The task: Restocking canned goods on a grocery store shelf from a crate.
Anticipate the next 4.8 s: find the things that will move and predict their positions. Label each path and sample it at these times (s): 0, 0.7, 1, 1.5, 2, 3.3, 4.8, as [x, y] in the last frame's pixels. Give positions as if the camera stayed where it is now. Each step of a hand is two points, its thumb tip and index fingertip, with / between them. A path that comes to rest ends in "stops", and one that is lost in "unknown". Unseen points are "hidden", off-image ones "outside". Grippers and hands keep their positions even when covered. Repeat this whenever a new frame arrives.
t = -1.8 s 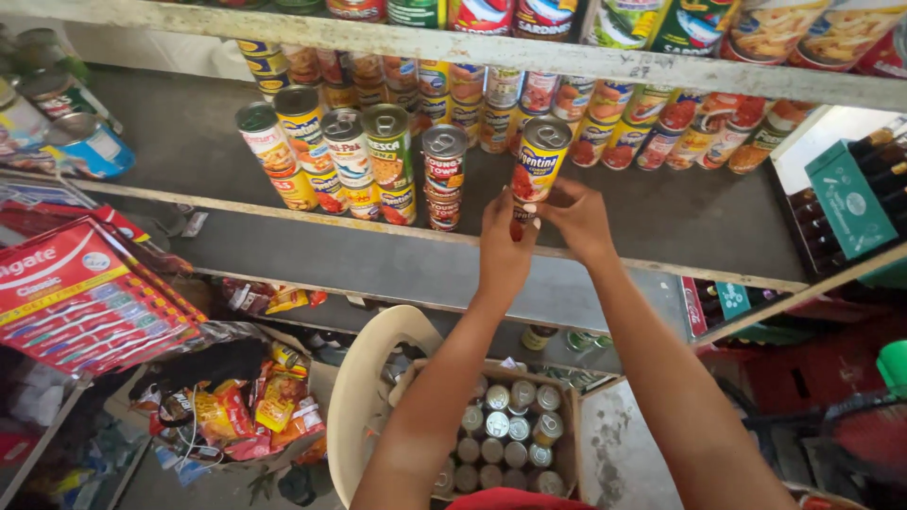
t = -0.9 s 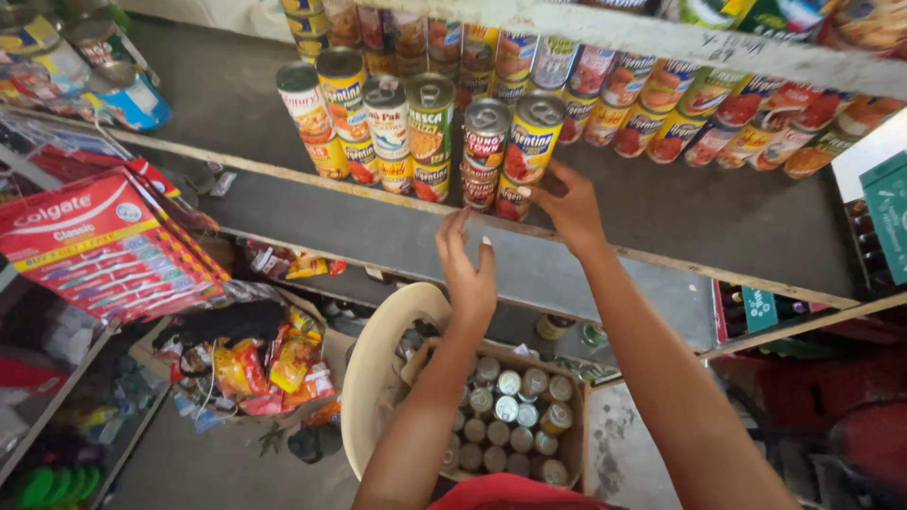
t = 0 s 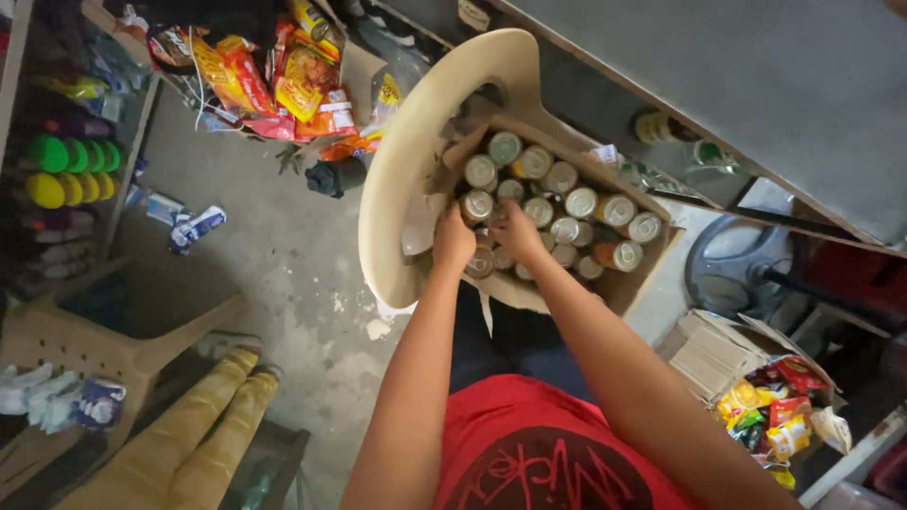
short orange can: [476, 208] [590, 160] outside outside outside hidden outside
left hand: [464, 223]/[456, 199] [556, 201]/[564, 142] outside outside outside [461, 215]/[470, 189] unknown
right hand: [489, 229]/[499, 198] [600, 183]/[613, 155] outside outside outside [493, 228]/[499, 197] outside

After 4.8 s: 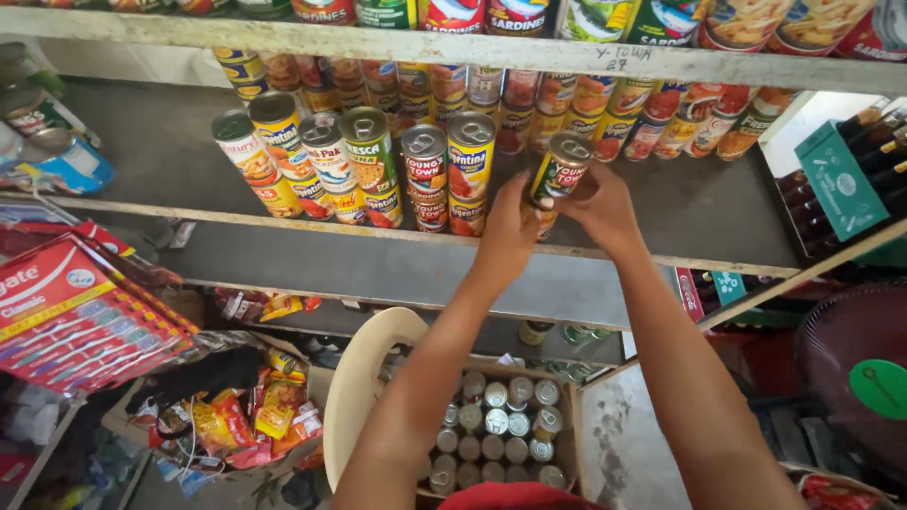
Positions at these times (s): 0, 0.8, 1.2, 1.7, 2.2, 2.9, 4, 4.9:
short orange can: [543, 220] [537, 208] [547, 156] [562, 163] [562, 165] [560, 166] [524, 206] [520, 217]
green Young's Town sardine can: [561, 169] [561, 164] [577, 202] [556, 213] [547, 223] [544, 226] [596, 168] [532, 172]
left hand: [535, 211]/[526, 171] [552, 222]/[526, 186] [561, 177]/[533, 137] [576, 182]/[551, 137] [576, 188]/[557, 143] [570, 191]/[550, 140] [538, 226]/[509, 184] [537, 209]/[506, 179]
right hand: [551, 203]/[562, 168] [550, 198]/[566, 160] [565, 225]/[585, 201] [538, 219]/[554, 187] [548, 216]/[563, 186] [543, 218]/[556, 191] [585, 181]/[616, 139] [524, 184]/[549, 139]

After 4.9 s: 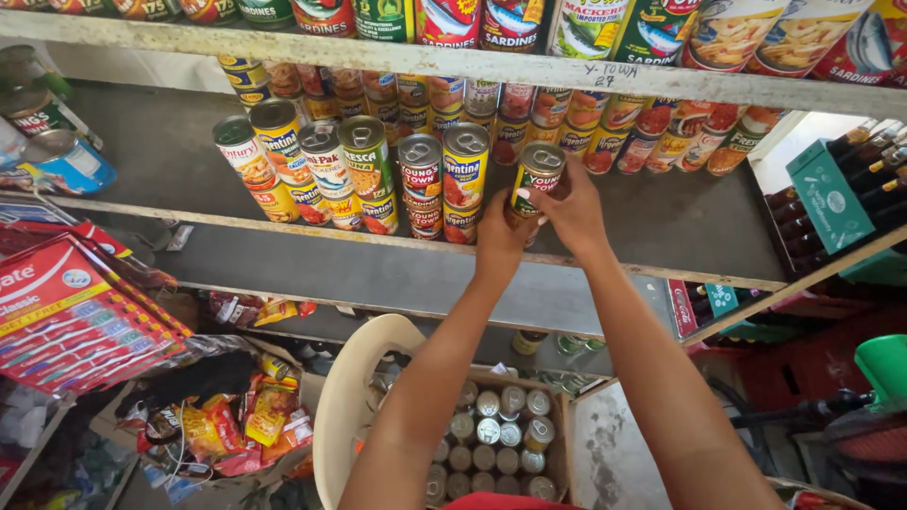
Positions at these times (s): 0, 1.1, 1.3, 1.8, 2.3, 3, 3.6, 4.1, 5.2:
short orange can: [523, 224] [503, 227] [497, 227] [508, 230] stops
green Young's Town sardine can: [536, 180] [514, 178] [508, 178] [521, 182] stops
red Family sardine can: hidden hidden hidden hidden hidden [499, 438] [564, 264] [581, 211] hidden
left hand: [540, 216]/[510, 186] [496, 290]/[475, 247] [482, 291]/[463, 253] [466, 314]/[449, 282] [468, 449]/[458, 437] [484, 456]/[477, 433] [562, 296]/[547, 255] [570, 249]/[568, 199] [444, 431]/[441, 416]
right hand: [528, 191]/[553, 148] [512, 220]/[514, 194] [503, 221]/[506, 195] [500, 244]/[511, 208] [516, 420]/[514, 403] [492, 441]/[500, 419] [576, 292]/[585, 257] [583, 232]/[590, 207] [502, 414]/[494, 400]

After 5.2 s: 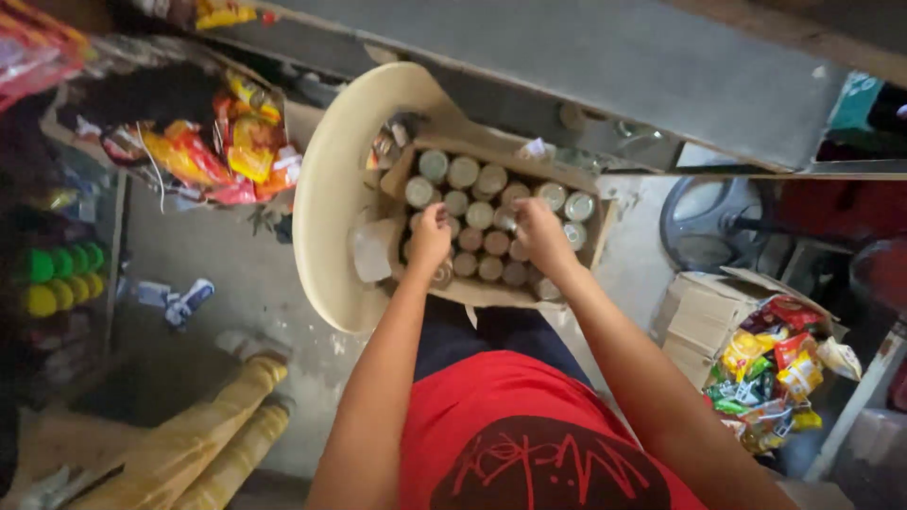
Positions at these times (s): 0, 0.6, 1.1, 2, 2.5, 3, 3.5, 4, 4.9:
green Young's Town sardine can: hidden [486, 227] [613, 206] outside outside outside outside hidden hidden
short red can: hidden hidden hidden hidden hidden hidden hidden [556, 314] [539, 278]
left hand: [445, 222]/[444, 204] [474, 247]/[477, 224] [571, 245]/[589, 180] outside outside [839, 43]/outside [633, 135]/[629, 56] [518, 245]/[512, 224] [528, 291]/[533, 262]
right hand: [522, 225]/[515, 207] [495, 242]/[505, 219] [637, 218]/[643, 167] outside outside outside outside [633, 217]/[633, 203] [534, 289]/[544, 259]

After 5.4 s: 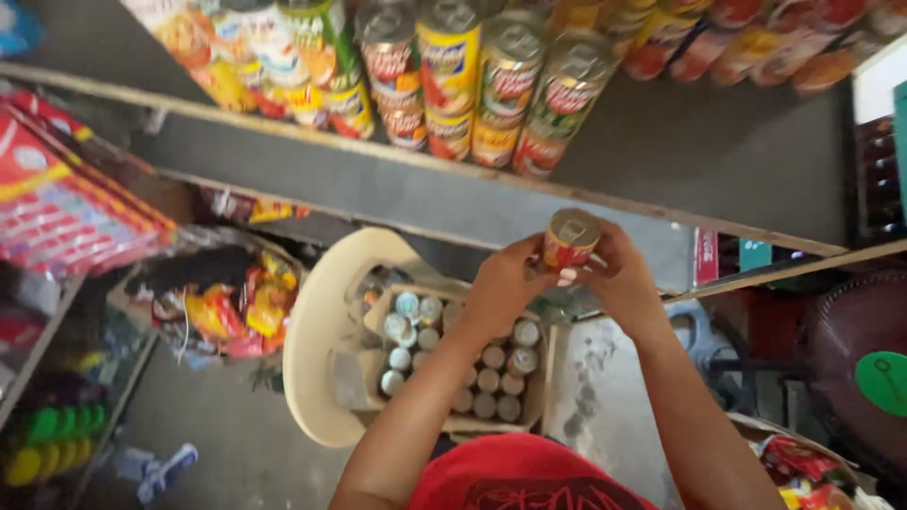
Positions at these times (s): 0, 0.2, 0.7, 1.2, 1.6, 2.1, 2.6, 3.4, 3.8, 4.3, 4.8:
short red can: [568, 241] [639, 164] [631, 143] [616, 139] [616, 139] [616, 139] [616, 139] [639, 146] [627, 150] [610, 147] [588, 154]
tall yellow Argentina can: hidden hidden hidden hidden hidden [412, 385] [476, 310] [698, 73] [675, 80] [652, 77] [633, 82]
left hand: [559, 283]/[548, 247] [618, 220]/[603, 162] [626, 177]/[614, 119] [494, 277]/[493, 247] [412, 372]/[407, 352] [415, 391]/[410, 385] [478, 342]/[475, 310] [656, 173]/[619, 109] [644, 171]/[609, 113] [615, 220]/[587, 162] [534, 270]/[517, 227]
right hand: [570, 272]/[583, 223] [623, 206]/[659, 161] [620, 169]/[639, 128] [628, 231]/[645, 201] [471, 366]/[472, 345] [404, 403]/[412, 370] [490, 326]/[489, 303] [664, 106]/[699, 51] [648, 119]/[676, 67] [617, 139]/[626, 113] [613, 161]/[670, 115]

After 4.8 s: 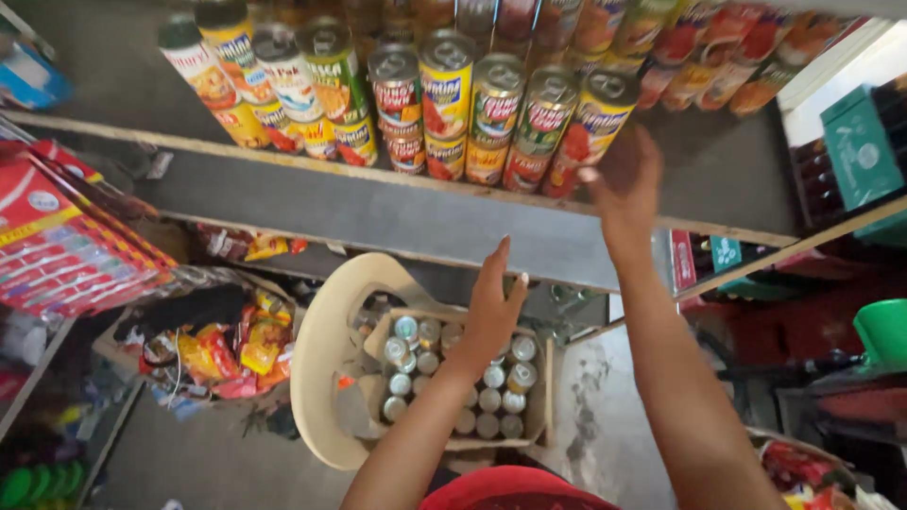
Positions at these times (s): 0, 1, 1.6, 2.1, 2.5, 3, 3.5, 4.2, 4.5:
short orange can: [522, 378] [518, 376] [602, 261] [645, 140] [632, 159] [635, 172] stops
yellow and blue label can: hidden hidden hidden hidden hidden hidden [483, 347] [519, 300] [630, 233]
left hand: [522, 279]/[504, 240] [507, 390]/[509, 369] [589, 293]/[584, 244] [635, 194]/[626, 129] [626, 203]/[613, 145] [500, 297]/[504, 279] [481, 363]/[472, 344] [523, 331]/[511, 293] [612, 267]/[601, 212]
right hand: [587, 173]/[635, 130] [514, 383]/[526, 360] [595, 291]/[617, 251] [639, 161]/[678, 120] [626, 177]/[659, 140] [558, 303]/[558, 278] [491, 347]/[474, 330] [528, 319]/[531, 275] [608, 265]/[626, 229]

